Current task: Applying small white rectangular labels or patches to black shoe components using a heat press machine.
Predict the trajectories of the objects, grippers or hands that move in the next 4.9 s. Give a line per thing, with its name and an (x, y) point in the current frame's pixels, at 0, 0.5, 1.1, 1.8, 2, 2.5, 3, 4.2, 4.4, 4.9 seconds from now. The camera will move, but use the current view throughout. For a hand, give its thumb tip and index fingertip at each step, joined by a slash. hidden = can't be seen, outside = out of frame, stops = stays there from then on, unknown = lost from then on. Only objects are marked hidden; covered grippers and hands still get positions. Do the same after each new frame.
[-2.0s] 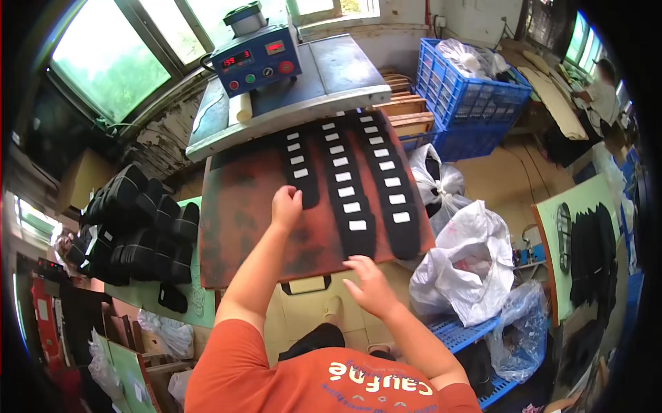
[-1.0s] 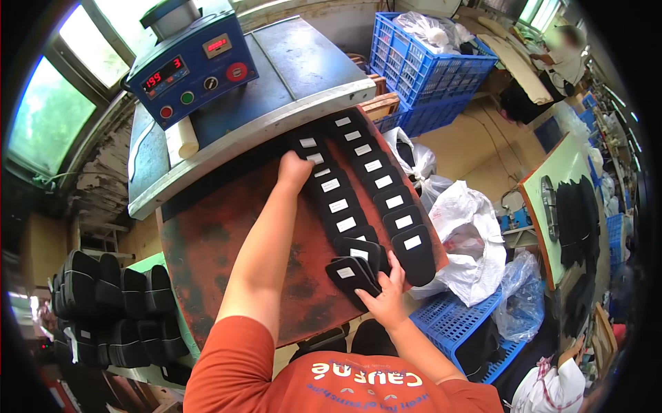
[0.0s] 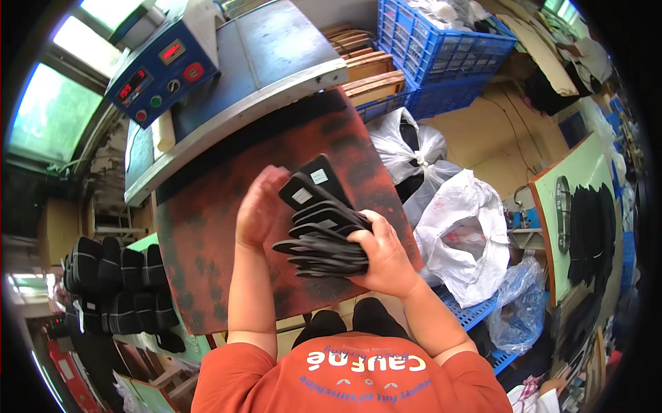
stack of black labelled shoe pieces: (326, 235) (322, 249) (338, 242) (227, 275) (206, 300) (208, 311) (357, 320) hidden hidden hidden
thin rubber band: hidden hidden hidden (203, 313) (196, 316) (160, 306) (333, 333) hidden hidden hidden
left hand: (257, 183)/(274, 168) (278, 206)/(305, 211) (341, 244)/(321, 200) (205, 316)/(204, 317) (198, 318)/(197, 320) (154, 306)/(158, 302) (286, 358)/(313, 341) (339, 328)/(342, 316) (231, 327)/(227, 322) (127, 336)/(129, 335)
right hand: (350, 271)/(351, 237) (340, 286)/(333, 235) (350, 269)/(333, 212) (236, 302)/(230, 255) (212, 317)/(206, 287) (228, 337)/(210, 317) (363, 339)/(361, 275) (472, 249)/(477, 240) (271, 287)/(265, 282) (139, 318)/(135, 303)

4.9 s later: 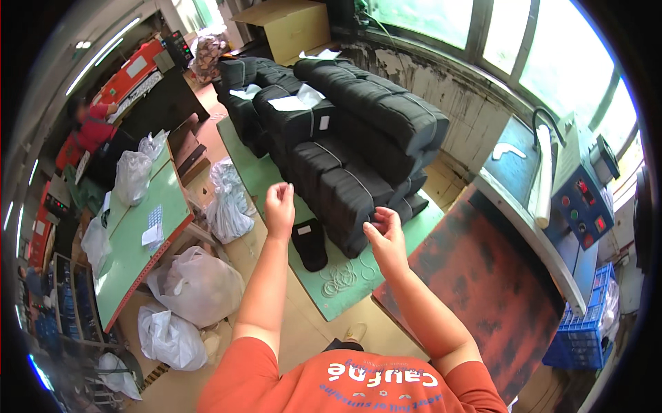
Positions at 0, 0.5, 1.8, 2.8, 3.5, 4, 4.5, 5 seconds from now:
bundle of black labelled shoe pieces: (298, 117) (289, 116) (477, 329) (493, 325) stops
white paper slip: (297, 99) (297, 99) (476, 337) (276, 254) (274, 207) (292, 220) (291, 214) (294, 211)
left hand: (289, 187)/(287, 187) (297, 136)/(279, 121) (445, 334)/(442, 337) (271, 265)/(276, 269) (266, 214)/(264, 216) (287, 236)/(284, 236) (293, 225)/(281, 225) (307, 245)/(303, 243)
right hand: (364, 225)/(374, 210) (350, 208)/(358, 192) (485, 339)/(468, 315) (501, 332)/(490, 314) (504, 340)/(501, 325) (502, 344)/(499, 325) unknown

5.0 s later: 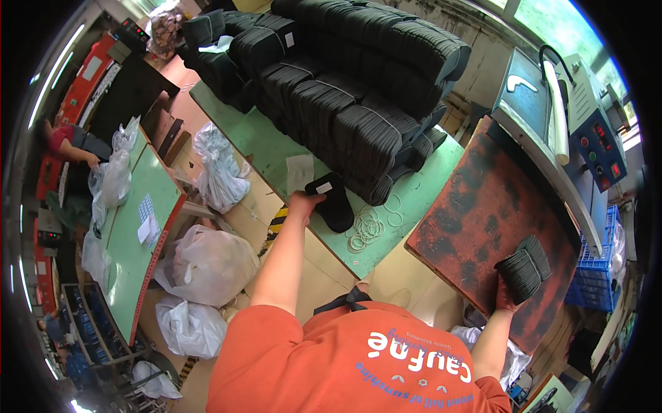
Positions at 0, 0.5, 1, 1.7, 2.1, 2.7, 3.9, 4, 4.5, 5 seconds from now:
bundle of black labelled shoe pieces: (523, 268) (504, 259) (478, 244) (472, 221) (485, 231) (547, 301) (548, 303) (550, 309) (548, 314) (545, 320)
small stack of black labelled shoe pieces: (331, 201) (321, 190) stops
left hand: (321, 197)/(316, 196) (304, 178)/(297, 175) (467, 259)/(468, 253) (418, 209)/(416, 203) (478, 237)/(479, 205) (547, 292)/(552, 283) (556, 269)/(558, 260) (555, 267)/(555, 258) (551, 274)/(551, 265) (544, 284)/(545, 276)
right hand: (533, 283)/(527, 264) (519, 277)/(514, 258) (484, 242)/(486, 235) (484, 219)/(481, 211) (496, 235)/(495, 221) (548, 308)/(548, 293) (554, 310)/(553, 301) (556, 315)/(555, 306) (554, 320)/(554, 309) (553, 325)/(552, 315)

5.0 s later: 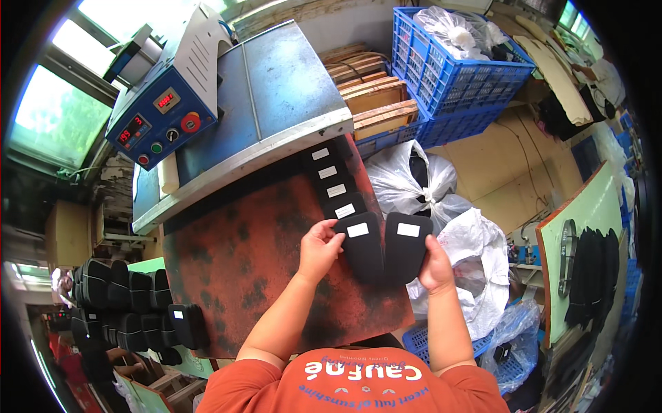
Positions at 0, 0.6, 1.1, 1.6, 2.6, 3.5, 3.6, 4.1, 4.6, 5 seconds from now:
bundle of black labelled shoe pieces: (405, 248) (422, 252) (431, 261) (435, 268) (344, 232) hidden hidden hidden hidden hidden
half stack of black labelled shoe pieces: (188, 325) (188, 325) (188, 325) (188, 325) (188, 325) (188, 325) (192, 312) (234, 315) (305, 293) (367, 291)
left hand: (342, 236)/(337, 224) (347, 254)/(338, 238) (353, 274)/(344, 261) (355, 294)/(349, 285) (276, 202)/(274, 197) (233, 263)/(214, 251) (186, 296)/(166, 292) (229, 322)/(227, 308) (233, 276)/(234, 272) (291, 235)/(288, 231)
right hand: (425, 238)/(415, 225) (446, 242)/(430, 233) (454, 250)/(438, 241) (460, 256)/(442, 247) (361, 218)/(352, 209) (313, 281)/(310, 265) (299, 294)/(293, 282) (234, 322)/(234, 305) (317, 302)/(301, 279) (384, 299)/(372, 269)

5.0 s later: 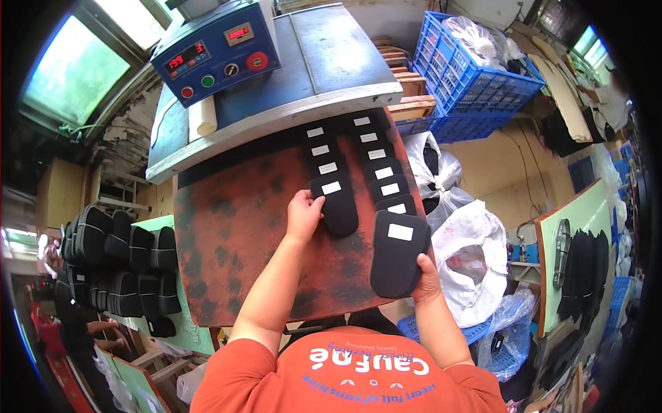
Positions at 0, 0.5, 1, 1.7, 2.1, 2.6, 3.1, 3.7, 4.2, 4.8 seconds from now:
half stack of black labelled shoe pieces: (398, 253) (393, 250) (402, 256) (416, 278) (374, 297) (423, 295) (371, 261) (329, 221) (330, 221) (347, 228)
black shoe piece with white label: hidden hidden hidden hidden hidden hidden (289, 186) (266, 145) stops
left hand: (322, 196)/(318, 193) (325, 213)/(324, 212) (334, 236)/(331, 224) (334, 256)/(329, 251) (353, 284)/(349, 281) (340, 275)/(336, 278) (278, 189)/(279, 194) (267, 175)/(266, 177) (271, 186)/(271, 182) (269, 203)/(259, 194)
right hand: (419, 257)/(403, 233) (407, 248)/(404, 226) (418, 256)/(408, 234) (435, 283)/(420, 263) (392, 302)/(388, 275) (436, 301)/(435, 277) (398, 261)/(372, 243) (340, 221)/(339, 205) (354, 212)/(332, 202) (371, 218)/(351, 208)

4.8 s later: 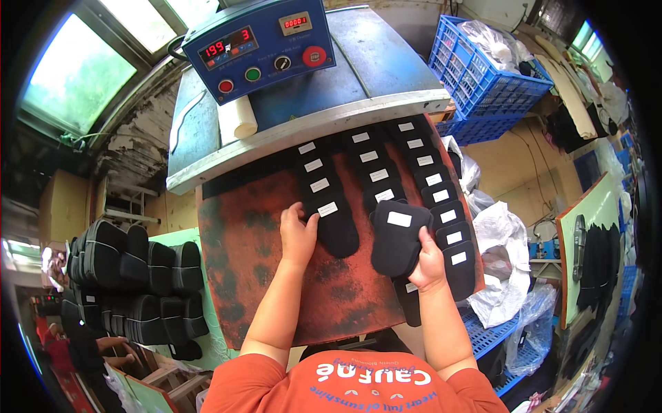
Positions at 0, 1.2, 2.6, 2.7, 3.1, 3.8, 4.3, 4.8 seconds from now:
half stack of black labelled shoe pieces: (399, 237) (399, 276) hidden hidden hidden hidden hidden hidden
small stack of black labelled shoe pieces: (185, 350) (185, 350) (191, 337) (191, 340) (213, 364) (328, 302) (325, 257) (323, 246)
black shoe piece with white label: hidden hidden hidden hidden hidden (258, 245) (275, 173) (275, 173)
left hand: (311, 214)/(299, 204) (354, 276)/(345, 264) (197, 340)/(196, 347) (194, 340)/(191, 343) (217, 379)/(218, 354) (261, 252)/(264, 251) (282, 202)/(272, 193) (276, 197)/(267, 189)
right hand: (424, 227)/(402, 217) (415, 254)/(391, 253) (308, 317)/(300, 307) (280, 325)/(273, 316) (239, 373)/(226, 343) (349, 306)/(325, 277) (338, 260)/(338, 241) (341, 244)/(335, 229)

